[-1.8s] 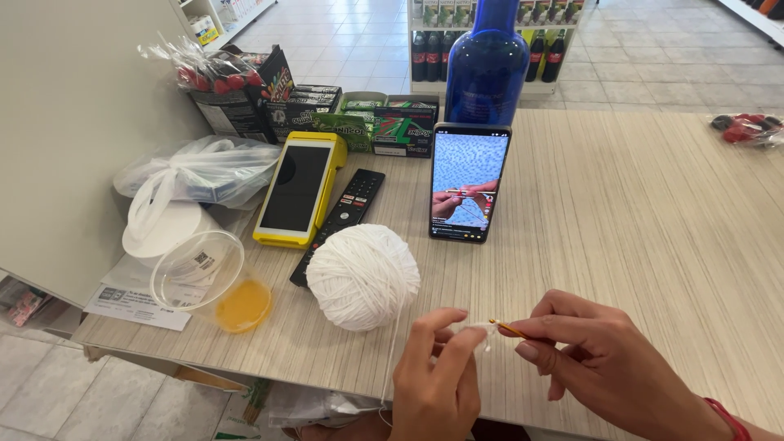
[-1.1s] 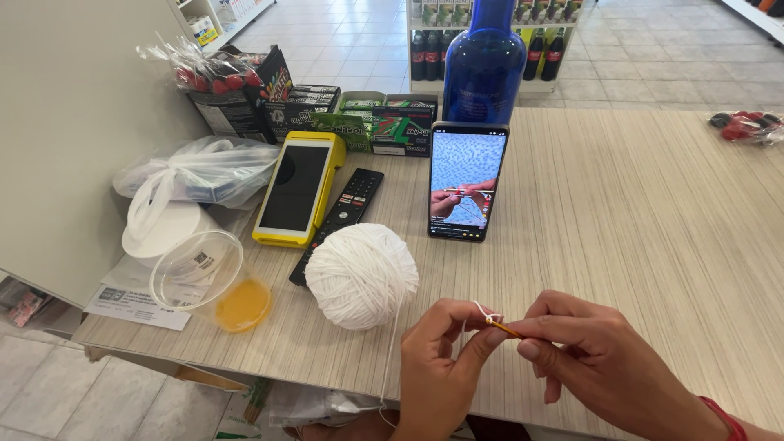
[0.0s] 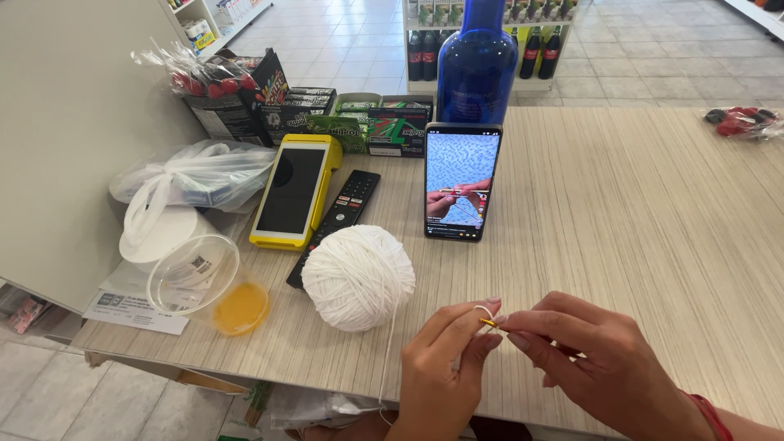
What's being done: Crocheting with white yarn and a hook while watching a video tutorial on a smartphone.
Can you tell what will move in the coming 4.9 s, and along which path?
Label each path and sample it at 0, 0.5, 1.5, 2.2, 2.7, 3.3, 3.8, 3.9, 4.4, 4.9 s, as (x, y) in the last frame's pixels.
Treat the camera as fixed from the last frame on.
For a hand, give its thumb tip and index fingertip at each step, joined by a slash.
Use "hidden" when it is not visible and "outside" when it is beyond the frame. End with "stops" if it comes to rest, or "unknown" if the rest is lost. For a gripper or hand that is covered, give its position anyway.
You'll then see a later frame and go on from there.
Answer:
gold crochet hook: (500, 328) (503, 321) (505, 318) (513, 318) (541, 327) (542, 358) (528, 372) (522, 366) (503, 347) (513, 324)
white yarn strand with crochet chain: (483, 317) (479, 309) (488, 324) (485, 329) (490, 350) (501, 387) (503, 390) (500, 386) (490, 341) (481, 313)
left hand: (492, 327)/(497, 311) (460, 319)/(477, 289) (493, 340)/(498, 318) (491, 348)/(489, 323) (493, 363)/(502, 345) (494, 406)/(508, 391) (495, 412)/(511, 400) (498, 410)/(506, 397) (496, 361)/(511, 341) (474, 315)/(481, 293)
right hand: (520, 339)/(505, 328) (517, 333)/(497, 330) (534, 330)/(519, 314) (551, 321)/(525, 313) (559, 328)/(540, 325) (570, 325)/(540, 362) (539, 350)/(527, 372) (535, 350)/(522, 365) (539, 347)/(491, 339) (529, 329)/(486, 319)

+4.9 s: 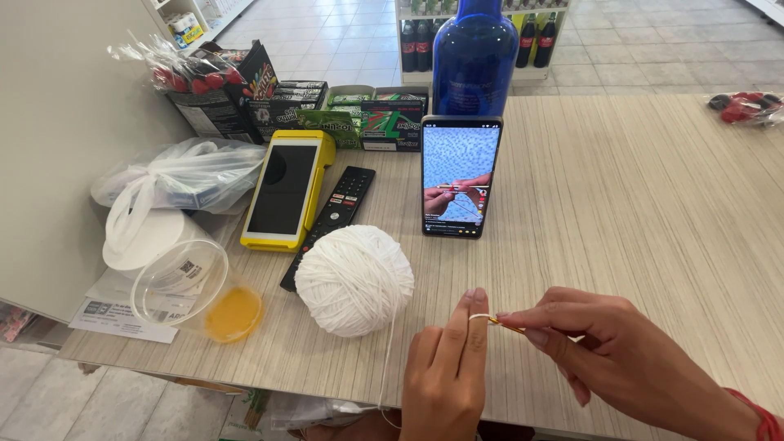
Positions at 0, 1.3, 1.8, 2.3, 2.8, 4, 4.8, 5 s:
gold crochet hook: (514, 327) (529, 321) (545, 343) (537, 373) (538, 397) (512, 333) (512, 310) (512, 310)
white yarn strand with crochet chain: (481, 317) (487, 332) (497, 377) (505, 404) (513, 418) (482, 320) (483, 300) (490, 310)
left hand: (474, 318)/(481, 296) (494, 353)/(499, 330) (500, 407)/(521, 384) (494, 434)/(515, 413) outside/(525, 427) (492, 336)/(495, 313) (467, 320)/(493, 294) (478, 321)/(500, 313)
right hand: (532, 331)/(486, 321) (552, 326)/(529, 306) (565, 328)/(542, 343) (563, 339)/(533, 371) (540, 366)/(536, 404) (536, 333)/(492, 329) (527, 317)/(499, 315) (532, 321)/(510, 305)

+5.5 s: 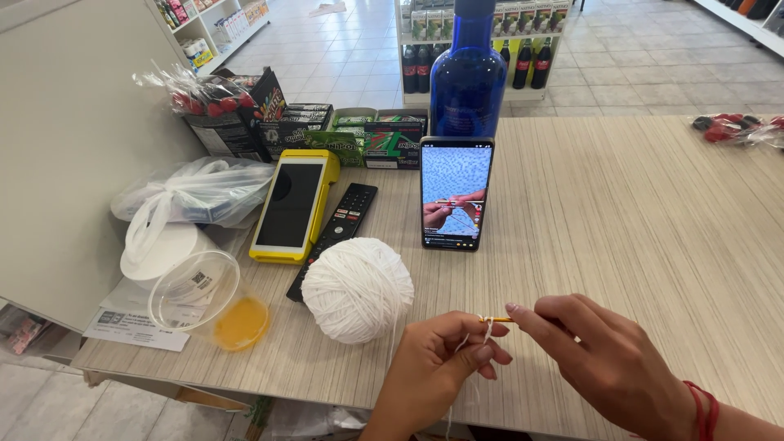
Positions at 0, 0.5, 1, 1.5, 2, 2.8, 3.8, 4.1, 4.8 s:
gold crochet hook: (507, 320) (528, 332) (512, 347) (509, 329) (505, 323) (516, 327) (509, 347) (508, 333) (510, 320)
white yarn strand with crochet chain: (488, 331) (488, 349) (490, 354) (477, 317) (475, 312) (482, 339) (490, 351) (479, 320) (480, 312)
left hand: (494, 345)/(506, 334) (496, 369)/(503, 367) (500, 371)/(500, 371) (470, 325)/(478, 312) (468, 322)/(479, 310) (488, 358)/(497, 344) (492, 357)/(511, 353) (458, 333)/(484, 317) (474, 327)/(483, 311)
right hand: (543, 324)/(518, 307) (555, 325)/(527, 323) (533, 343)/(485, 331) (531, 332)/(489, 321) (520, 329)/(482, 319) (541, 327)/(515, 312) (534, 345)/(483, 342) (534, 335)/(489, 326) (527, 324)/(491, 318)

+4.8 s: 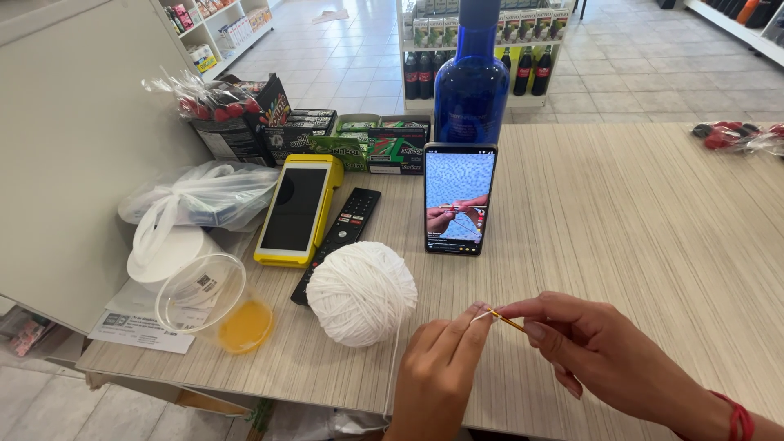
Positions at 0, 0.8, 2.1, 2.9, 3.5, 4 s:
gold crochet hook: (512, 323) (522, 327) (514, 348) (514, 334) (514, 326) (526, 328)
white yarn strand with crochet chain: (483, 315) (487, 342) (494, 354) (483, 323) (503, 334) (496, 347)
left hand: (476, 331)/(486, 314) (490, 359)/(495, 349) (499, 364)/(505, 360) (476, 328)/(482, 308) (482, 353)/(504, 337) (499, 369)/(506, 352)
right hand: (529, 328)/(494, 322) (554, 325)/(524, 310) (540, 345)/(489, 344) (533, 334)/(503, 340) (537, 336)/(515, 323) (565, 323)/(529, 316)

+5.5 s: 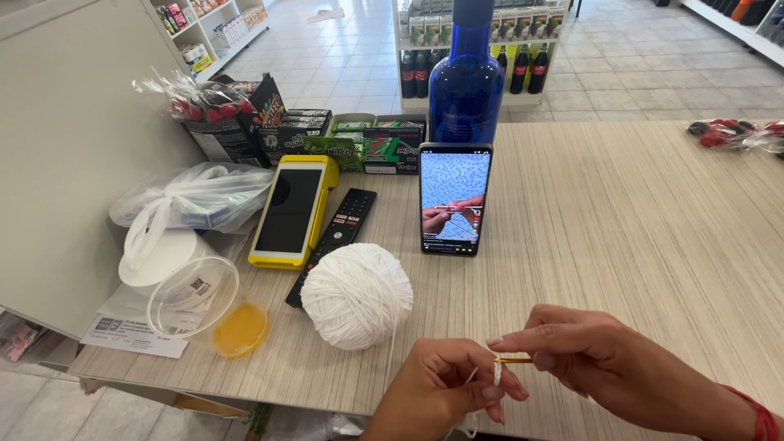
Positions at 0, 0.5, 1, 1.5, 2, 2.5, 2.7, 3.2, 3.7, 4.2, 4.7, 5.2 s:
gold crochet hook: (517, 360) (512, 345) (515, 331) (511, 325) (516, 325) (535, 336) (530, 342) (515, 371) (508, 390) (513, 377) (514, 371) (510, 360)
white yarn strand with crochet chain: (497, 372) (480, 330) (483, 323) (492, 335) (490, 340) (486, 356) (486, 361) (489, 385) (488, 399) (490, 388) (492, 371) (479, 349)
left hand: (505, 382)/(500, 390) (462, 333)/(484, 313) (470, 330)/(481, 302) (483, 351)/(503, 331) (483, 354)/(500, 349) (493, 370)/(498, 372) (493, 376)/(494, 379) (497, 405)/(494, 407) (496, 419)/(496, 419) (500, 403)/(492, 412) (473, 373)/(495, 384) (496, 370)/(490, 358)
right hand: (542, 354)/(487, 350) (540, 343)/(487, 340) (533, 334)/(497, 332) (539, 335)/(514, 319) (562, 324)/(522, 313) (558, 335)/(528, 327) (576, 326)/(527, 334) (538, 353)/(514, 368) (528, 373)/(490, 394) (533, 368)/(496, 380) (539, 366)/(488, 366) (534, 360)/(483, 355)

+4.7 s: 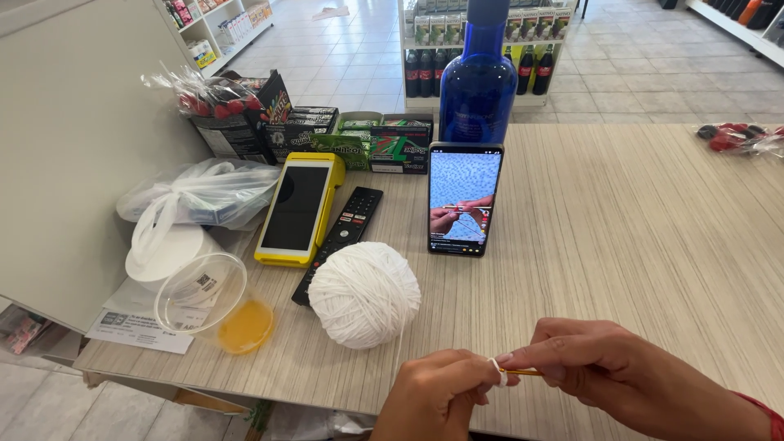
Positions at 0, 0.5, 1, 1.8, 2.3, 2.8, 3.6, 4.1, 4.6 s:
gold crochet hook: (522, 372) (518, 361) (518, 346) (516, 334) (517, 331) (525, 347) (523, 366) (518, 345) (518, 341)
white yarn strand with crochet chain: (500, 372) (487, 350) (488, 331) (491, 330) (495, 338) (496, 356) (502, 370) (488, 332) (488, 328)
left hand: (480, 374)/(502, 385) (504, 371)/(498, 360) (478, 331)/(486, 306) (490, 343)/(502, 341) (495, 347)/(509, 350) (497, 364)/(510, 377) (507, 378)/(500, 398) (507, 346)/(492, 313) (509, 341)/(506, 338)
right hand: (547, 369)/(495, 368) (542, 362)/(491, 356) (534, 348)/(495, 341) (539, 341)/(511, 331) (557, 336)/(529, 320) (574, 326)/(533, 340) (545, 366)/(497, 360) (540, 347)/(493, 337) (540, 342)/(495, 330)

